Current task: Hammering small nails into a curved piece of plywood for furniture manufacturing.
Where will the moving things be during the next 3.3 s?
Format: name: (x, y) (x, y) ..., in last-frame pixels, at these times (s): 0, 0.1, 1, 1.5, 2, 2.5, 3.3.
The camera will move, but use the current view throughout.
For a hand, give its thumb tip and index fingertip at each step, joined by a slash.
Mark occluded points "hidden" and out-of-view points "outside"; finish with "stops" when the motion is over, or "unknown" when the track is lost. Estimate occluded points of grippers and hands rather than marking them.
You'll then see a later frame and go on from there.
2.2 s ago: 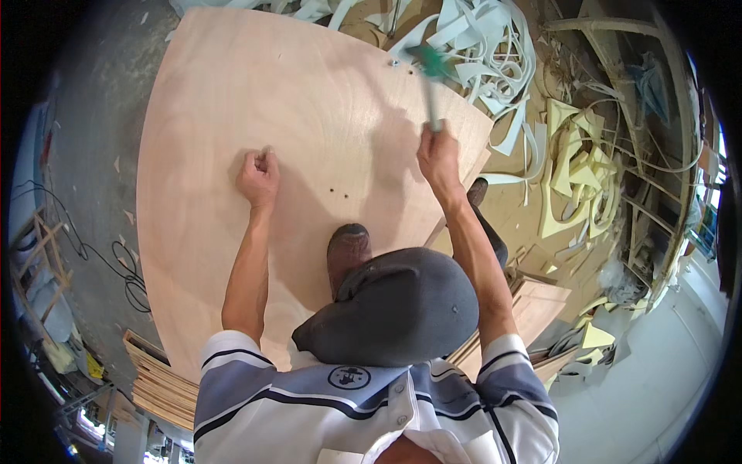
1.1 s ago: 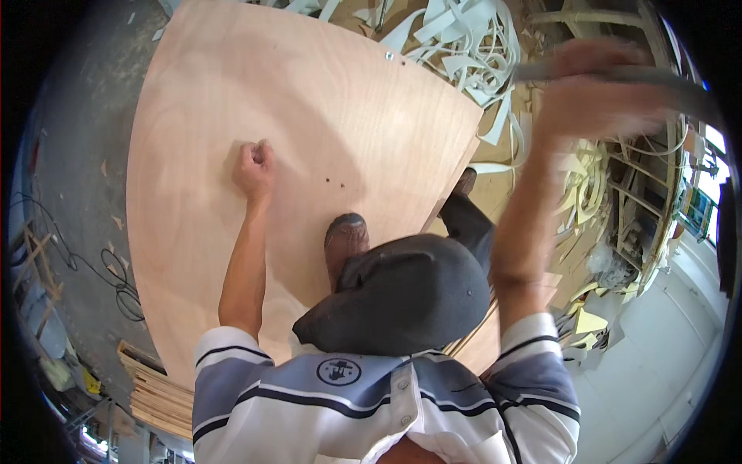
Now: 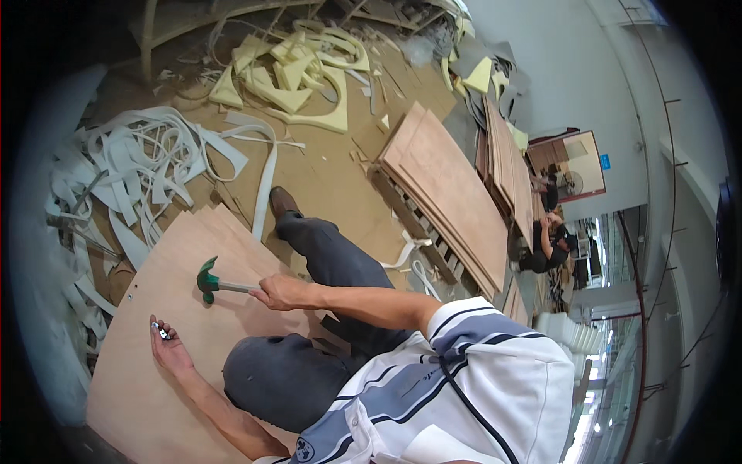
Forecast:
green claw hammer: (226, 285) (229, 283) (235, 278) (236, 276) (234, 275) (236, 275) (208, 271)
small handful of metal T-nuts: (163, 332) (161, 329) (136, 317) hidden hidden hidden hidden
silver T-nut: hidden hidden (136, 306) (133, 284) stops
left hand: (155, 326)/(154, 315) (152, 324)/(149, 312) (138, 304)/(135, 301) (137, 284)/(133, 283) (134, 284)/(133, 282) (134, 283)/(135, 281) (115, 320)/(118, 318)
right hand: (254, 292)/(272, 295) (255, 290)/(272, 295) (260, 283)/(277, 288) (261, 282)/(278, 288) (261, 281)/(278, 287) (262, 283)/(278, 288) (235, 282)/(250, 285)

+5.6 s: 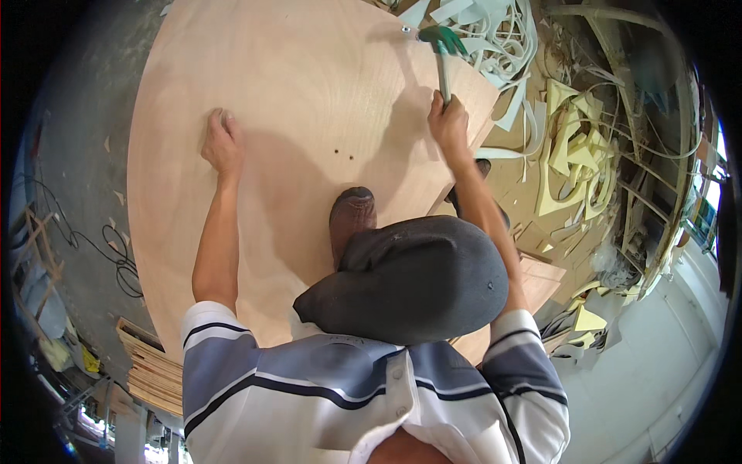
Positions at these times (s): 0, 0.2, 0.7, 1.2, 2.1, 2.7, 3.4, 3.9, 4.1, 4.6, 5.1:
green claw hammer: (442, 64) (430, 103) (429, 148) (428, 142) (420, 160) (412, 158) (368, 165) (360, 176) (508, 184) (344, 180) (394, 176)
small handful of metal T-nuts: hidden hidden (301, 154) (327, 182) (316, 156) hidden hidden (247, 231) (242, 237) (253, 229) hidden
silver T-nut: hidden hidden hidden hidden (337, 167) (336, 162) (324, 175) stops
left hand: (226, 116)/(217, 111) (220, 127)/(214, 116) (296, 133)/(299, 128) (327, 172)/(332, 165) (330, 150)/(330, 147) (335, 146)/(328, 143) (249, 234)/(244, 219) (244, 228)/(245, 224) (232, 228)/(235, 224) (250, 220)/(252, 217) (262, 222)/(262, 217)
right hand: (442, 95)/(448, 105) (431, 139)/(434, 151) (432, 182)/(440, 193) (438, 173)/(445, 182) (409, 191)/(408, 197) (405, 192)/(408, 209) (384, 205)/(383, 220) (373, 203)/(376, 217) (472, 219)/(440, 209) (374, 215)/(382, 232) (394, 206)/(389, 224)

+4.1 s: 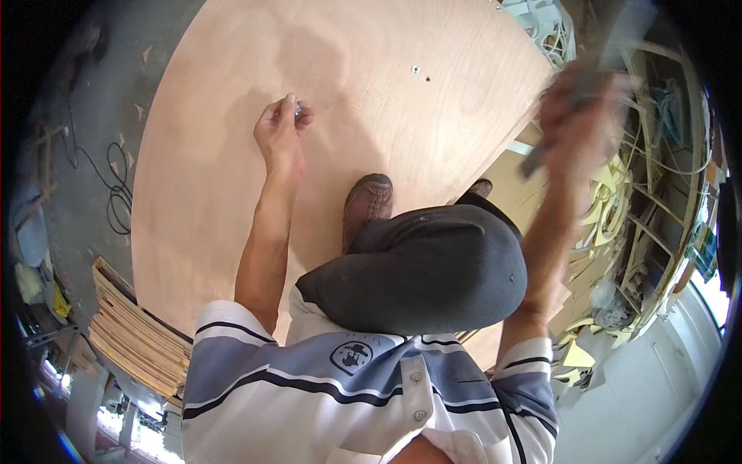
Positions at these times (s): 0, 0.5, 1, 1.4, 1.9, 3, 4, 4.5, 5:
green claw hammer: (614, 52) (438, 76) (469, 108) (469, 157) (461, 158) (459, 162) (545, 69) (471, 88) (546, 117)
left hand: (293, 93)/(295, 95) (315, 94)/(317, 95) (328, 100)/(328, 98) (410, 87)/(408, 83) (424, 77)/(423, 74) (426, 77)/(423, 76) (282, 168)/(260, 150) (279, 161)/(258, 142) (286, 167)/(266, 149)
right hand: (591, 80)/(555, 85) (464, 113)/(457, 147) (463, 138)/(451, 160) (465, 185)/(454, 202) (458, 184)/(449, 201) (457, 185)/(447, 202) (550, 102)/(515, 128) (479, 125)/(470, 146) (484, 144)/(486, 141)

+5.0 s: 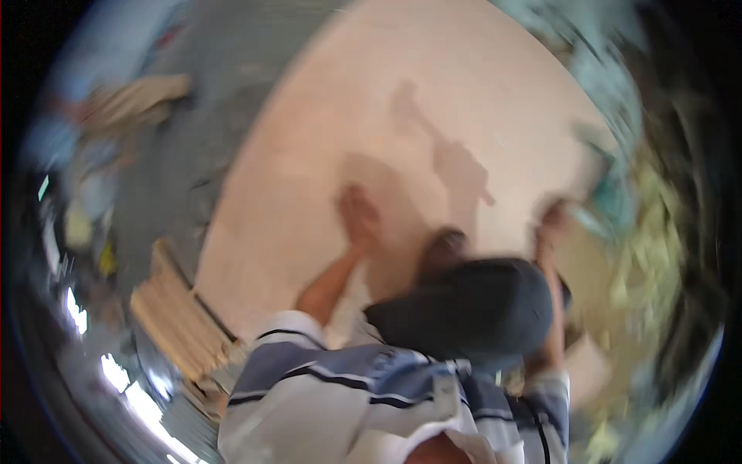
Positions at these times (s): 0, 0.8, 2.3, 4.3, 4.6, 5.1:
green claw hammer: (597, 186) (528, 175) (555, 168) (329, 361) (317, 375) (300, 383)
left hand: (372, 209)/(357, 190) (371, 208)/(355, 187) (482, 406)/(475, 408) outside (333, 446)/(337, 442) (335, 397)/(335, 396)
right hand: (544, 210)/(546, 208) (531, 207)/(525, 221) (565, 196)/(565, 182) (335, 359)/(336, 361) (319, 376)/(322, 380) (298, 399)/(303, 399)

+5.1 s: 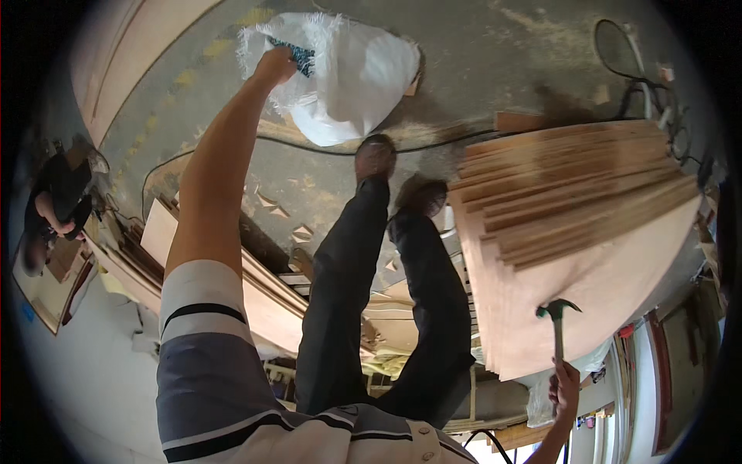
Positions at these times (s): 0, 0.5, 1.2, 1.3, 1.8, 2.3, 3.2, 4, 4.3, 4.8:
green claw hammer: (558, 329) (553, 329) (548, 332) (546, 331) (545, 325) (535, 312) (542, 295) (601, 296) (591, 299) (585, 286)
large handful of metal T-nuts: hidden hidden hidden hidden (230, 77) (298, 232) (475, 406) (510, 354) (550, 310) (563, 289)
left hand: (274, 62)/(272, 56) (301, 61)/(285, 49) (299, 51)/(296, 51) (292, 51)/(292, 53) (231, 58)/(235, 70) (303, 193)/(317, 211) (485, 405)/(492, 395) (522, 350)/(524, 347) (561, 305)/(561, 303) (575, 288)/(572, 283)
right hand: (555, 358)/(550, 361) (555, 362)/(550, 362) (542, 365)/(538, 363) (541, 364)/(536, 362) (541, 358)/(536, 356) (532, 345)/(531, 343) (533, 321)/(537, 312) (590, 313)/(591, 311) (581, 317)/(583, 315) (575, 301)/(581, 297)

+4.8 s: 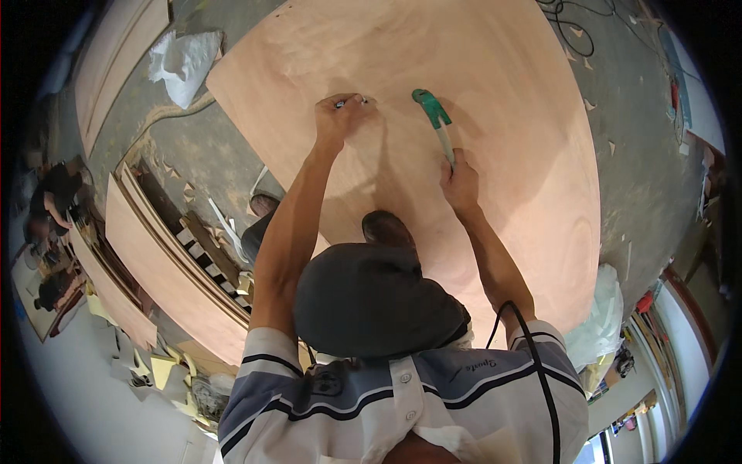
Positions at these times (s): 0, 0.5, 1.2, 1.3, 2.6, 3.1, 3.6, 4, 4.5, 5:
green claw hammer: (441, 129) (440, 131) (442, 126) (442, 125) (443, 5) (400, 75) (395, 122) (466, 138) (463, 146) (462, 147)
large handful of metal T-nuts: (340, 104) (348, 109) (351, 108) (350, 108) (238, 235) (253, 234) (264, 209) (304, 174) (319, 145) (334, 117)
left hand: (359, 97)/(362, 98) (362, 103)/(363, 103) (365, 99)/(361, 99) (364, 99)/(360, 100) (223, 224)/(232, 212) (237, 226)/(246, 211) (248, 191)/(268, 181) (295, 160)/(307, 160) (341, 116)/(346, 114) (348, 108)/(347, 108)
right hand: (445, 162)/(454, 154) (443, 164)/(452, 158) (446, 158)/(453, 158) (445, 157)/(453, 158) (480, 54)/(461, 77) (421, 113)/(424, 126) (434, 146)/(437, 149) (476, 171)/(477, 184) (471, 176)/(473, 182) (470, 178)/(472, 185)

